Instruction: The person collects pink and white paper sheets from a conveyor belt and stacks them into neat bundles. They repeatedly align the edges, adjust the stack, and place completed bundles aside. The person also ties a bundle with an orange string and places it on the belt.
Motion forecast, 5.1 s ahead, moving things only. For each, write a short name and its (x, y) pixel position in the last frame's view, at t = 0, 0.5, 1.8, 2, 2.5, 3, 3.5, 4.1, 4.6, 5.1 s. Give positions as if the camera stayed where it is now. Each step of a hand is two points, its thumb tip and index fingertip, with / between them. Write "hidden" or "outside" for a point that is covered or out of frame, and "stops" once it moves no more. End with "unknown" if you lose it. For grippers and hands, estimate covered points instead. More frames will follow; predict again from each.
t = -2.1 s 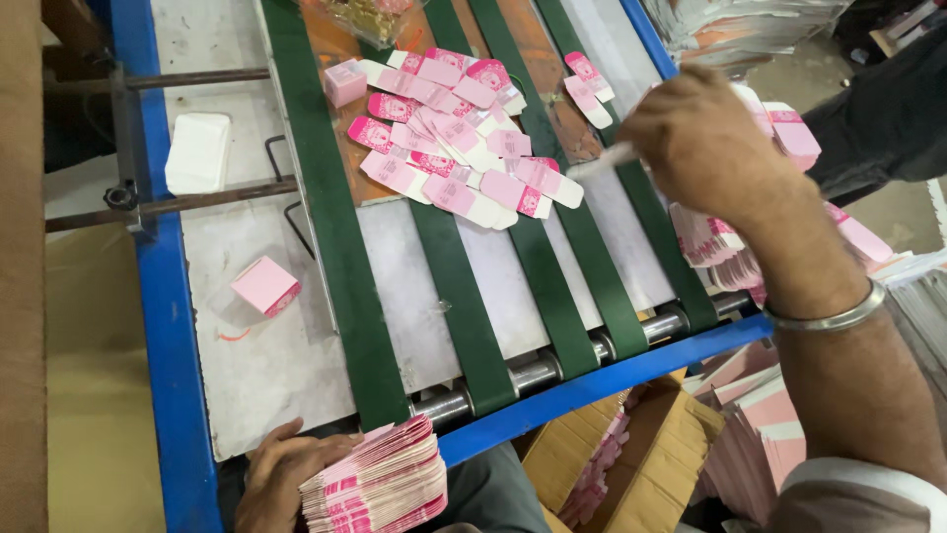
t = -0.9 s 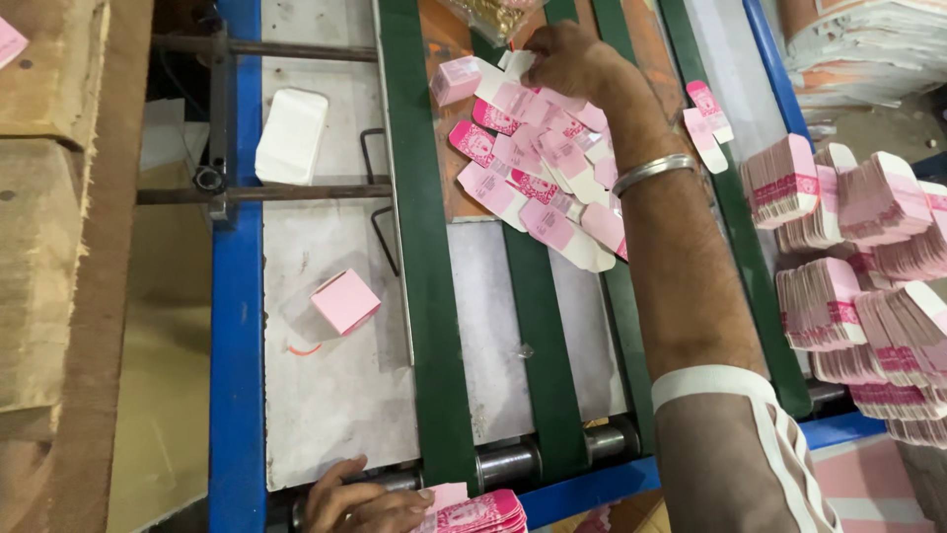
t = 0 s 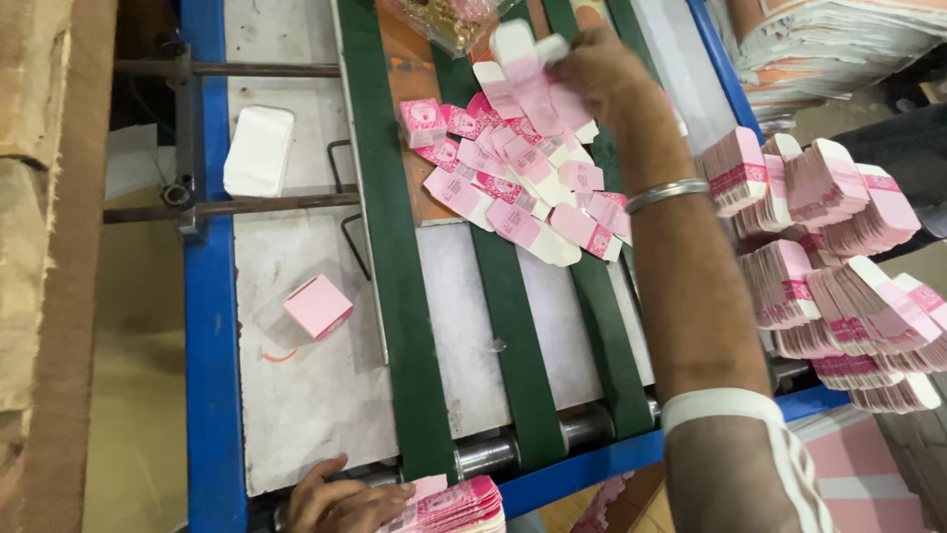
thick stack of flat pink cartons: (451, 508) (451, 509) (449, 444) (458, 417) (457, 414) (485, 452) (482, 466) (493, 461) (486, 467) (466, 426)
handful of flat pink and white cartons: (533, 80) (522, 100) (645, 168) (658, 181) (617, 252) (485, 349) (453, 407) hidden hidden hidden
left hand: (390, 512)/(389, 509) (393, 520)/(395, 494) (439, 486)/(410, 417) (450, 460)/(426, 395) (449, 462)/(425, 390) (467, 498)/(453, 424) (466, 507)/(452, 424) (476, 499)/(441, 438) (469, 510)/(415, 395) (455, 491)/(412, 412)
right hand: (552, 66)/(563, 51) (533, 106)/(554, 92) (659, 168)/(656, 145) (676, 185)/(672, 161) (643, 252)/(631, 222) (519, 353)/(510, 323) (462, 417)/(455, 398) (559, 461)/(504, 370) outside/(541, 395) (471, 476)/(510, 376)

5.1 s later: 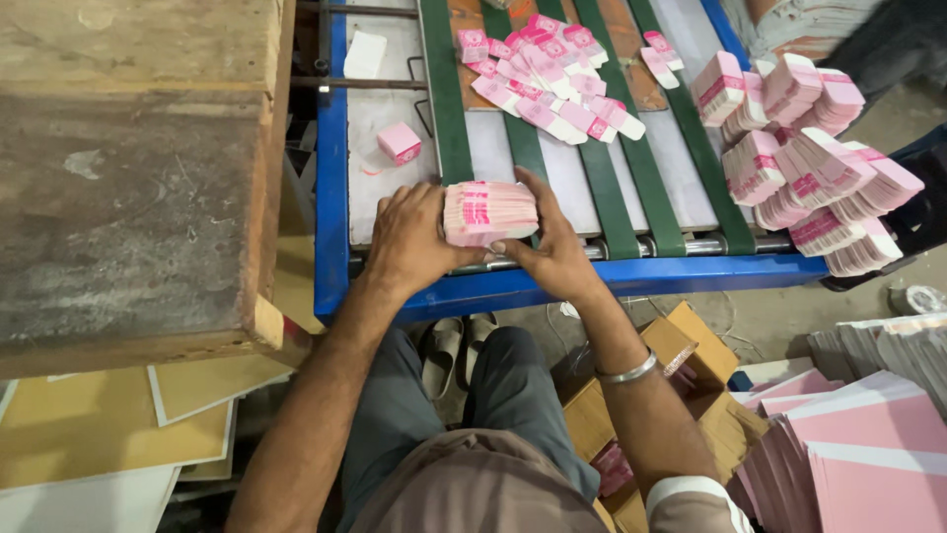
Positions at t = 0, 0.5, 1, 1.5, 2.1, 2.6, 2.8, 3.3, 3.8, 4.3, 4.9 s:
left hand: (482, 263)/(454, 205) (471, 266)/(436, 174) (467, 257)/(448, 195) (478, 259)/(461, 207) (478, 249)/(465, 202) (474, 231)/(466, 196) (465, 225)/(465, 194) (464, 226)/(466, 189) (479, 227)/(467, 189) stops
right hand: (493, 249)/(520, 177) (500, 250)/(503, 171) (494, 242)/(494, 170) (500, 245)/(496, 186) (503, 241)/(495, 179) (506, 260)/(548, 182) (505, 268)/(540, 241) (495, 270)/(501, 248) (499, 270)/(501, 250) (500, 275)/(498, 272) (499, 277)/(499, 270)

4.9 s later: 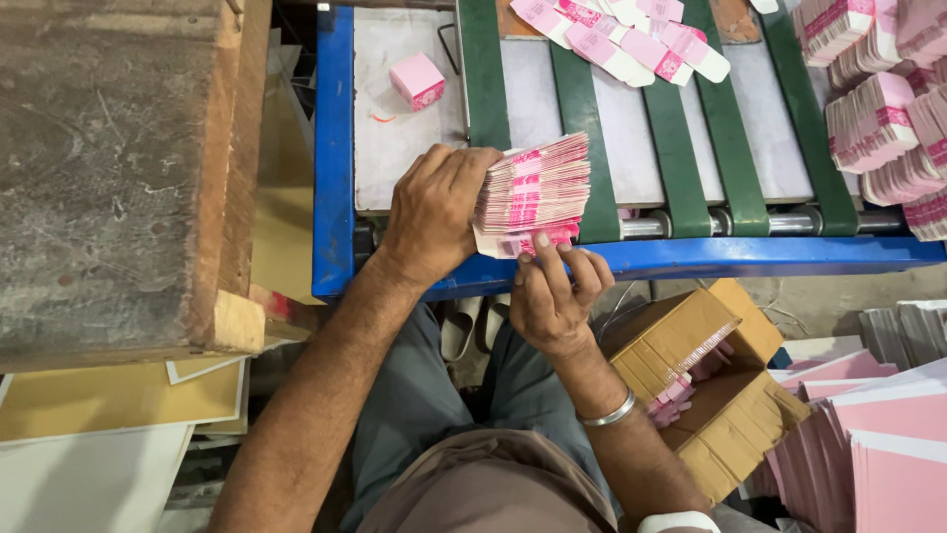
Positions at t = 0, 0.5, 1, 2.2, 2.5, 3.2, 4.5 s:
right hand: (526, 263)/(526, 256) (506, 264)/(532, 233) (514, 262)/(525, 243) (508, 260)/(536, 228) (509, 259)/(530, 230) (513, 256)/(527, 233) (512, 255)/(534, 222)

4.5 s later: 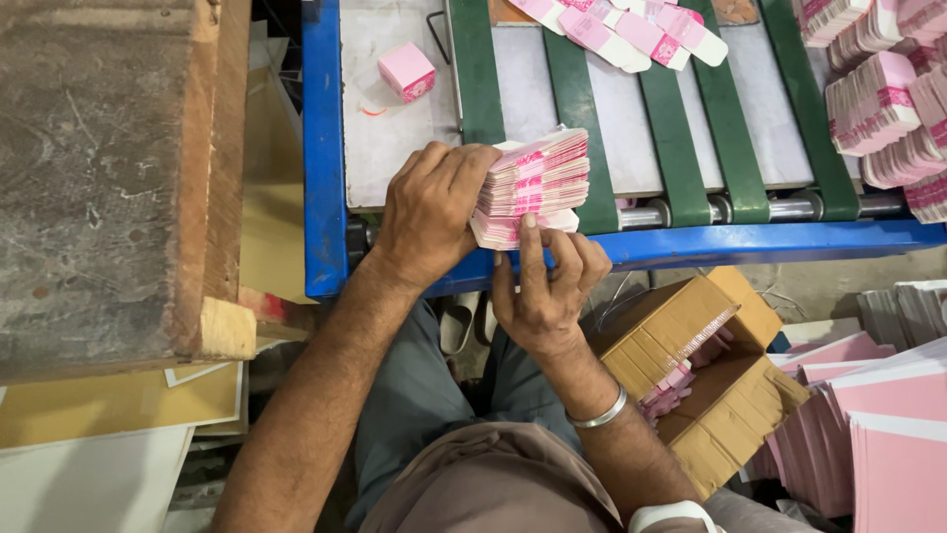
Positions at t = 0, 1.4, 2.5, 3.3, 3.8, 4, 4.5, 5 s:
left hand: (511, 201)/(491, 148) (506, 202)/(490, 151) (497, 199)/(490, 150) (493, 201)/(491, 152) (494, 202)/(494, 152) (491, 201)/(492, 152) (495, 202)/(493, 154) (502, 205)/(493, 155)

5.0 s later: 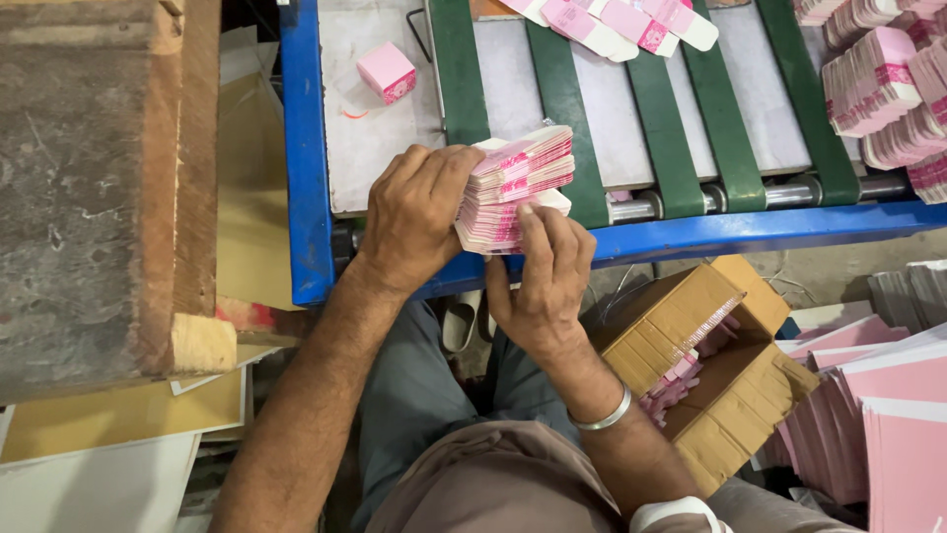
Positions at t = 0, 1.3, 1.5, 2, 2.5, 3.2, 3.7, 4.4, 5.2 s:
right hand: (498, 249)/(525, 205) (508, 242)/(519, 204) (508, 241)/(520, 204) (510, 241)/(521, 201) (505, 247)/(525, 202) (507, 242)/(524, 189) (508, 238)/(522, 192) (507, 238)/(521, 194) (480, 254)/(531, 182)

